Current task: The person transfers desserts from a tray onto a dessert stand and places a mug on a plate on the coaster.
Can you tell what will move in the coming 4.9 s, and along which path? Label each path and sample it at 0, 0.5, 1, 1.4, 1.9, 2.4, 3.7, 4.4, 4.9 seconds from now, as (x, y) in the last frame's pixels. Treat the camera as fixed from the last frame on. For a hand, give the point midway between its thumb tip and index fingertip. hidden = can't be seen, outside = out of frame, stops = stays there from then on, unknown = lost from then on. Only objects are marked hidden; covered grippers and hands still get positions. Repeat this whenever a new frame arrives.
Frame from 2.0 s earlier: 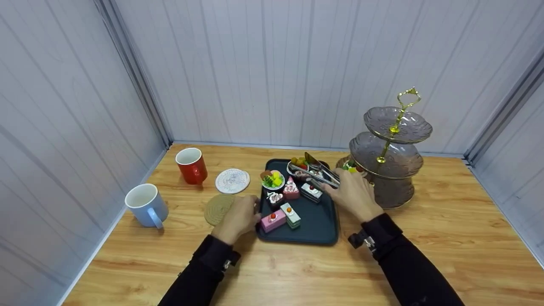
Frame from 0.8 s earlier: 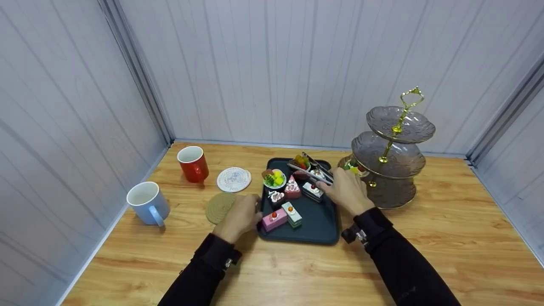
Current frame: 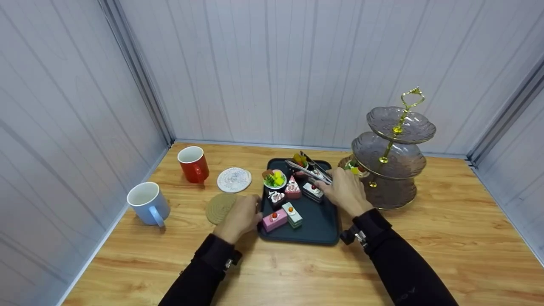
metal serving tongs: (313, 172) (314, 171) (319, 173) (323, 175) (330, 180) (340, 184) (376, 199) (387, 199) (400, 199)
fruit tart with orange topping in white cup: (299, 163) (299, 161) (301, 162) (306, 163) (312, 167) (320, 170) (356, 181) (368, 183) (382, 185)
right hand: (318, 175) (319, 174) (325, 176) (329, 180) (335, 185) (344, 191) (380, 205) (392, 207) (405, 207)

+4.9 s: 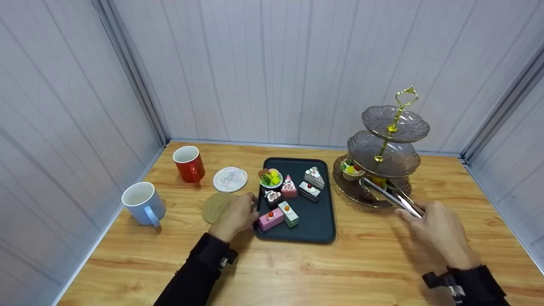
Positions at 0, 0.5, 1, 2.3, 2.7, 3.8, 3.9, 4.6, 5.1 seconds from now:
metal serving tongs: (395, 197) (405, 196) (410, 194) stops
fruit tart with orange topping in white cup: (377, 184) (387, 184) stops
right hand: (399, 205) (409, 204) (412, 199) (408, 193) (409, 193) (415, 197) (415, 197) (420, 204) (419, 206)

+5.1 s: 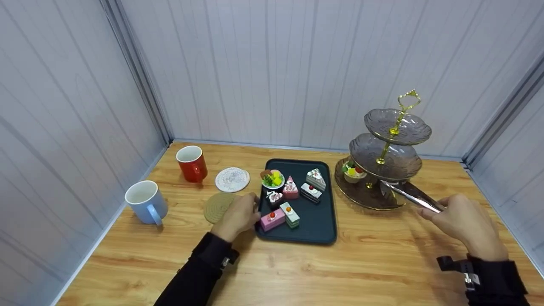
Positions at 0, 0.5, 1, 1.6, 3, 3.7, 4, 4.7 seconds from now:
metal serving tongs: (413, 196) (407, 196) (399, 196) (386, 196) (334, 189) (312, 185) (307, 184) (298, 182)
right hand: (421, 208) (412, 210) (404, 211) (391, 208) (340, 195) (318, 189) (315, 188) (307, 187)

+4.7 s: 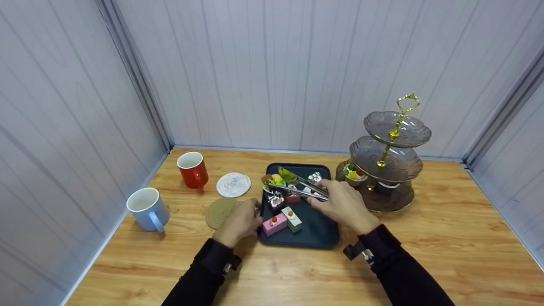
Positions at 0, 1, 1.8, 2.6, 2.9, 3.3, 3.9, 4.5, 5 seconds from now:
fruit tart with green, yellow and pink topping: (273, 182) (273, 182) (274, 182) (275, 181) (274, 179) (276, 177) (280, 175) (283, 175) (287, 175)
right hand: (309, 191) (302, 187) (300, 188) (298, 191) (298, 188) (300, 187) (307, 185) (310, 187) (315, 188)

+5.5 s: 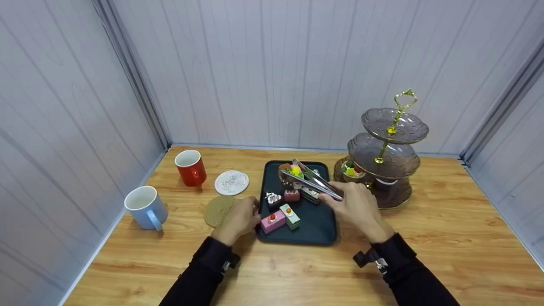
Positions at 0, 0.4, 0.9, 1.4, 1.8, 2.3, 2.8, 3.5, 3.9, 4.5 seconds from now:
metal serving tongs: (313, 181) (319, 182) (328, 183) (338, 184) (346, 187) (356, 189) (366, 191) (375, 193) (384, 195) (391, 197)
fruit tart with green, yellow and pink topping: (292, 173) (297, 174) (305, 174) (314, 174) (323, 174) (333, 176) (342, 177) (353, 180) (361, 180) (367, 183)
right hand: (321, 188) (326, 189) (335, 190) (344, 191) (353, 194) (363, 194) (372, 196) (383, 199) (391, 201) (397, 202)

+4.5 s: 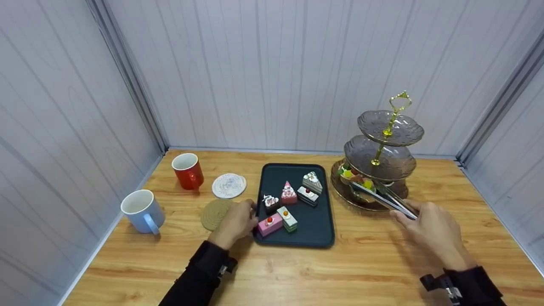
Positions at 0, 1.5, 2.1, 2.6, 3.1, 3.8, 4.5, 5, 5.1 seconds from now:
metal serving tongs: (388, 199) (399, 203) (401, 206) (382, 207) (353, 216) (328, 226) (321, 227) (330, 220) (332, 216)
green rectangular cake slice: (287, 218) (287, 218) (287, 218) (287, 218) (287, 218) (287, 218) (287, 217) (291, 207) (293, 203)
right hand: (393, 204) (406, 211) (409, 215) (389, 219) (362, 222) (337, 231) (331, 235) (336, 225) (339, 223)

